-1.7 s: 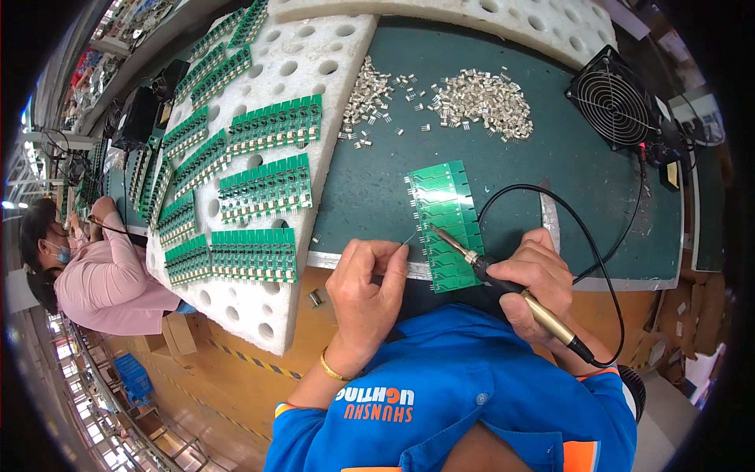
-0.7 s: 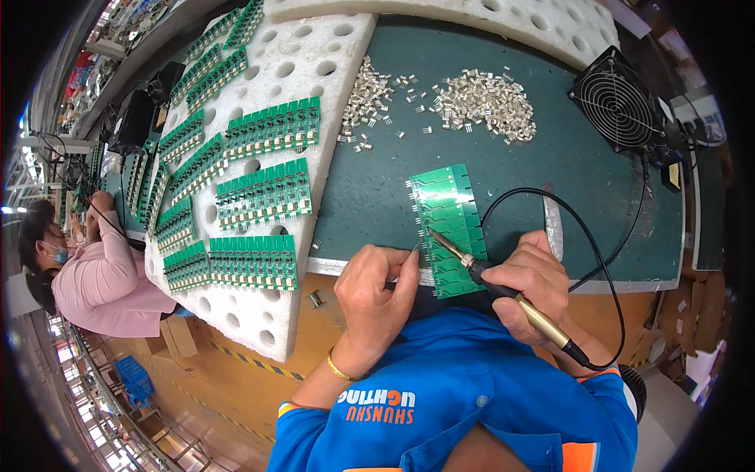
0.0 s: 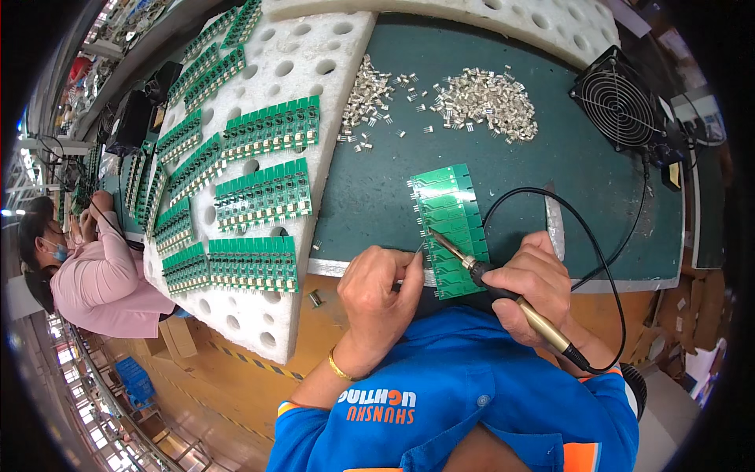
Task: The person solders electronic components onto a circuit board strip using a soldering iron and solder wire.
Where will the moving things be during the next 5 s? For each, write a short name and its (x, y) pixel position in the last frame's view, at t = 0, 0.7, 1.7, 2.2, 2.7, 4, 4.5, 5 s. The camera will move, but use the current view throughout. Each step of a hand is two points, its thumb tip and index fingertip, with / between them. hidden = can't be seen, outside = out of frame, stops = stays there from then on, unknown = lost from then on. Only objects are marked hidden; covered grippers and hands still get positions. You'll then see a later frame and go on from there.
right hand: (484, 307)/(491, 276) (483, 308)/(489, 279) (474, 322)/(486, 290) (480, 322)/(490, 293) (481, 308)/(490, 278) (490, 318)/(498, 290) (487, 315)/(494, 289) (486, 314)/(491, 290)

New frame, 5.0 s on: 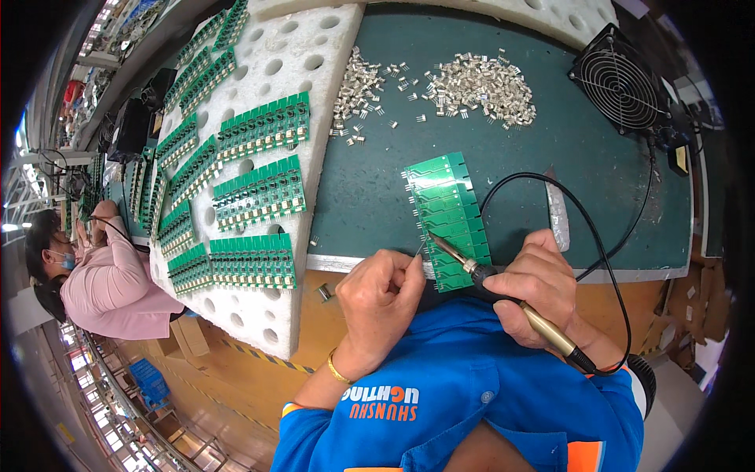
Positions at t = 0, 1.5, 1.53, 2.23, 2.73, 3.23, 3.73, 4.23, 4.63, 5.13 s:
soldering iron with gold and black handle: (504, 291) (502, 301) (502, 301) (499, 305) (507, 307) (512, 310) (513, 308) (509, 307) stops
thin silver solder wire: (420, 250) (424, 250) (424, 250) (423, 250) (415, 254) (423, 279) (412, 255) (421, 255) stops
left hand: (414, 258)/(404, 269) (418, 258)/(409, 270) (418, 258)/(409, 269) (419, 257)/(408, 270) (409, 264)/(400, 272) (415, 283)/(412, 278) (411, 267)/(401, 278) (419, 263)/(404, 276) stops
right hand: (486, 307)/(491, 282) (480, 318)/(490, 291) (480, 319)/(490, 292) (477, 325)/(486, 296) (486, 325)/(496, 299) (494, 325)/(502, 298) (495, 324)/(503, 298) (490, 320)/(498, 294) stops

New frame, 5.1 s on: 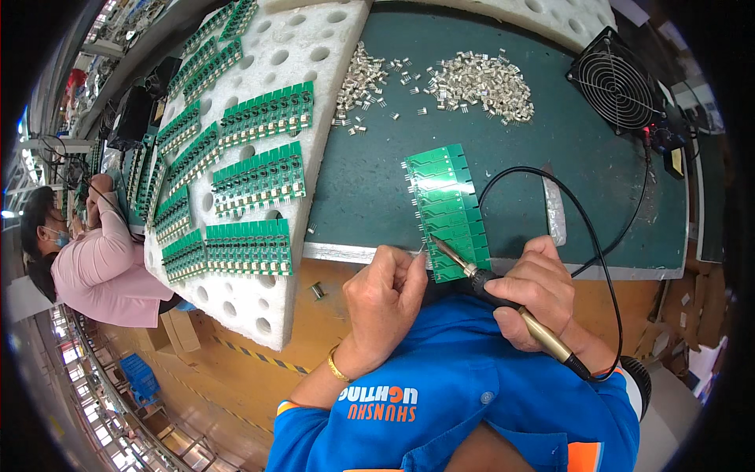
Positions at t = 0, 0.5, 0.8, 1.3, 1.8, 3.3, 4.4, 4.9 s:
soldering iron with gold and black handle: (505, 299) (503, 299) (502, 299) (501, 301) (500, 305) (503, 314) stops
thin silver solder wire: (422, 249) (424, 249) (426, 250) (427, 250) hidden (427, 255) (415, 276) (415, 279)

